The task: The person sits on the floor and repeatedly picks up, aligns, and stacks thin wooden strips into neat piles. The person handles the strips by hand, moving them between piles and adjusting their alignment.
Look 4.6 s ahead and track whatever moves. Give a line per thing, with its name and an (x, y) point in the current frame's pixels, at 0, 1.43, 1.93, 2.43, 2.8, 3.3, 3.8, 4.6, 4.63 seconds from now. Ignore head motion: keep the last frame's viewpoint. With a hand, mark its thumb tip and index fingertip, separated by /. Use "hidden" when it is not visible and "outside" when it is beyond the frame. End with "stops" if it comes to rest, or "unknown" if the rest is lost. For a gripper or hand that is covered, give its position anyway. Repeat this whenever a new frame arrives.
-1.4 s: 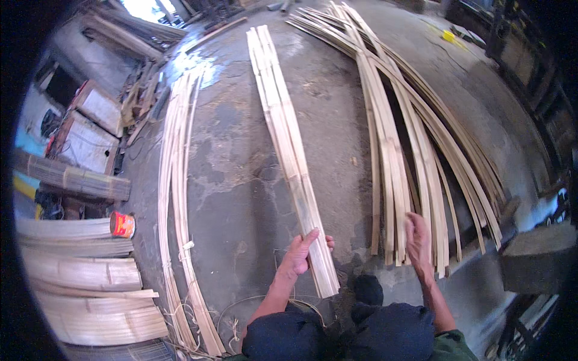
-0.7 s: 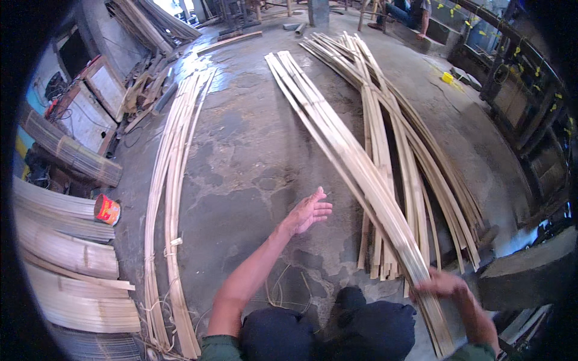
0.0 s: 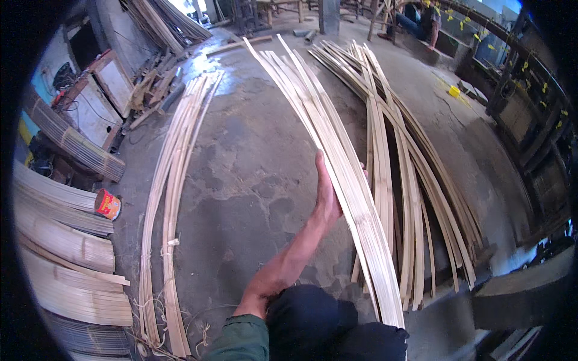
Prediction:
bundle of pale bamboo strips: (348, 176) hidden (273, 47) (188, 24) (256, 137) (268, 202) (283, 195) (323, 187) (323, 186)
left hand: (313, 155)/(353, 159) outside (243, 70)/(231, 56) (177, 48)/(149, 34) (206, 123)/(238, 109) (245, 173)/(249, 166) (262, 148)/(271, 139) (358, 266)/(366, 270) (363, 266)/(366, 270)

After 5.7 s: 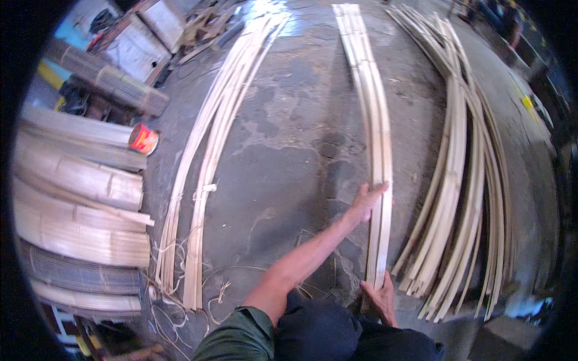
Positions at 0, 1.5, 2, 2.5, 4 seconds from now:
bundle of pale bamboo strips: (378, 144) (387, 172) (385, 151) (381, 141) (378, 147)
thin bamboo tying string: (257, 268) (285, 281) hidden hidden hidden
left hand: (388, 183)/(386, 188) (270, 281)/(268, 278) (219, 323)/(218, 319) (370, 230)/(373, 235) (332, 234)/(330, 240)
right hand: (362, 281)/(376, 267) (383, 248)/(395, 243) (388, 249)/(401, 250) (369, 262)/(368, 266) (339, 255)/(346, 238)

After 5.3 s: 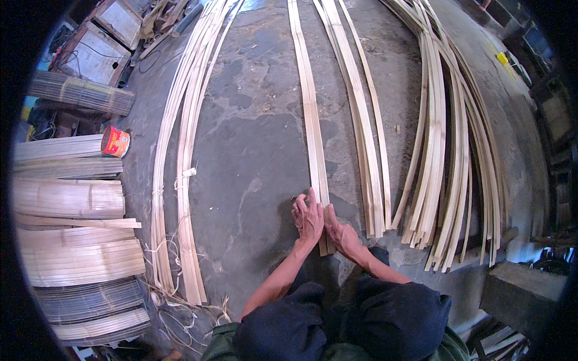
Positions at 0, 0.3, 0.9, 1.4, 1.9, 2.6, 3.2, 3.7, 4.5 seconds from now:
pair of thin bamboo strips: (312, 117) (311, 102) stops
thin pale bamboo strip: hidden hidden hidden hidden (340, 93) (323, 100) (310, 101) (295, 111) (297, 100)
left hand: (320, 205)/(311, 189) (326, 207)/(323, 189) (329, 207)/(325, 190) unknown
right hand: (326, 227)/(332, 205) (349, 213)/(357, 191) (374, 200)/(381, 187) (386, 192)/(382, 195) (350, 201)/(357, 185) (336, 205)/(342, 192) (322, 203)/(325, 188) (367, 191)/(378, 175) (356, 195)/(363, 181)

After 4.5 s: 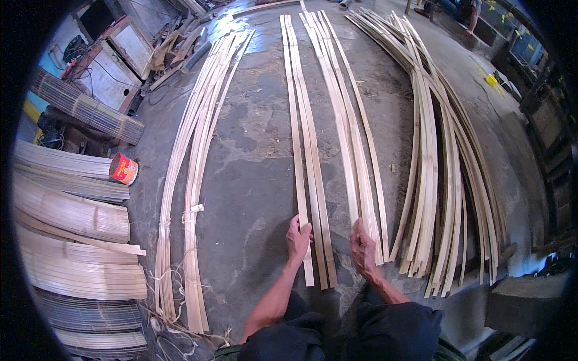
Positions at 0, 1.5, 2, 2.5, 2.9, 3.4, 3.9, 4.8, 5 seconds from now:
thin pale bamboo strip: (342, 135) (320, 145) (330, 146) (327, 159) (323, 147) (326, 147) (326, 147) (331, 154) (331, 154)
thin pale bamboo strip: hidden hidden hidden hidden (359, 142) (335, 141) (349, 139) (337, 157) (338, 154)
left hand: (308, 225)/(301, 215) (306, 224)/(299, 216) (296, 217)/(285, 207) (338, 240)/(339, 238) (334, 227)/(337, 231) (345, 238)/(345, 236) (344, 241)/(342, 233) (345, 246)/(338, 236) (346, 250)/(336, 233)
right hand: (352, 232)/(359, 218) (337, 242)/(345, 229) (346, 240)/(352, 229) (363, 236)/(373, 221) (367, 233)/(375, 218) (351, 232)/(356, 221) (366, 228)/(370, 216) (354, 245)/(358, 230) (363, 239)/(376, 221)

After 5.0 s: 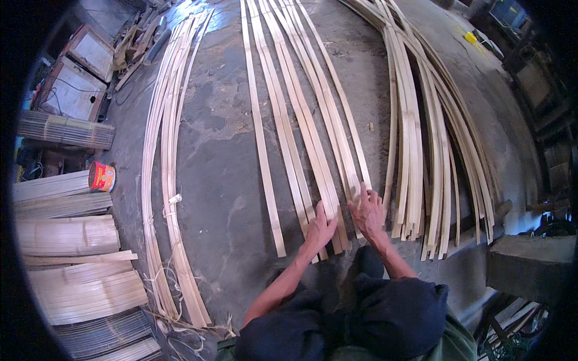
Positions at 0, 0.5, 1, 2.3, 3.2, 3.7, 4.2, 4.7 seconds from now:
bundle of pale bamboo strips: (334, 113) (339, 115) (337, 94) (350, 108) (349, 107) (348, 102) (341, 96) (341, 96)
thin pale bamboo strip: hidden hidden hidden hidden hidden hidden (331, 108) (313, 111)
left hand: (335, 218)/(322, 201) (359, 186)/(344, 175) (355, 178)/(347, 176) (341, 210)/(330, 187) (339, 212)/(329, 188) (340, 212)/(331, 189) (341, 211)/(331, 188) (335, 208)/(327, 188)
right hand: (352, 205)/(364, 185) (351, 208)/(365, 183) (355, 208)/(370, 182) (360, 208)/(366, 193) (362, 206)/(370, 192) (361, 202)/(373, 188) (354, 204)/(355, 194) (345, 212)/(351, 197)

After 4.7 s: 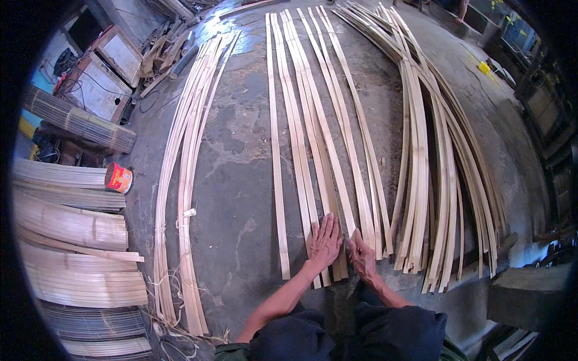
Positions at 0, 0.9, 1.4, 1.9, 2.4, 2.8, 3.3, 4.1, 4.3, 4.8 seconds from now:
thin pale bamboo strip: (275, 144) (275, 144) (275, 144) (270, 147) (265, 142) (269, 144) (266, 148) (262, 160) (261, 151) (261, 151)
thin pale bamboo strip: (330, 143) (320, 144) (318, 142) stops
thin pale bamboo strip: hidden hidden hidden hidden (274, 149) (265, 151) (262, 153) (267, 155) stops
left hand: (343, 238)/(336, 217) (322, 227)/(315, 208) (320, 227)/(312, 209) (283, 223)/(266, 212) (280, 207)/(275, 208) (282, 214)/(278, 216) (282, 222)/(279, 222) (274, 229)/(266, 226) (289, 230)/(273, 218) (345, 237)/(336, 214)
right hand: (352, 242)/(359, 228) (332, 243)/(339, 228) (331, 248)/(336, 231) (323, 242)/(327, 224) (311, 236)/(317, 218) (303, 242)/(308, 226) (298, 258)/(306, 239) (343, 236)/(349, 222) (365, 233)/(373, 218) (372, 230)/(380, 216)

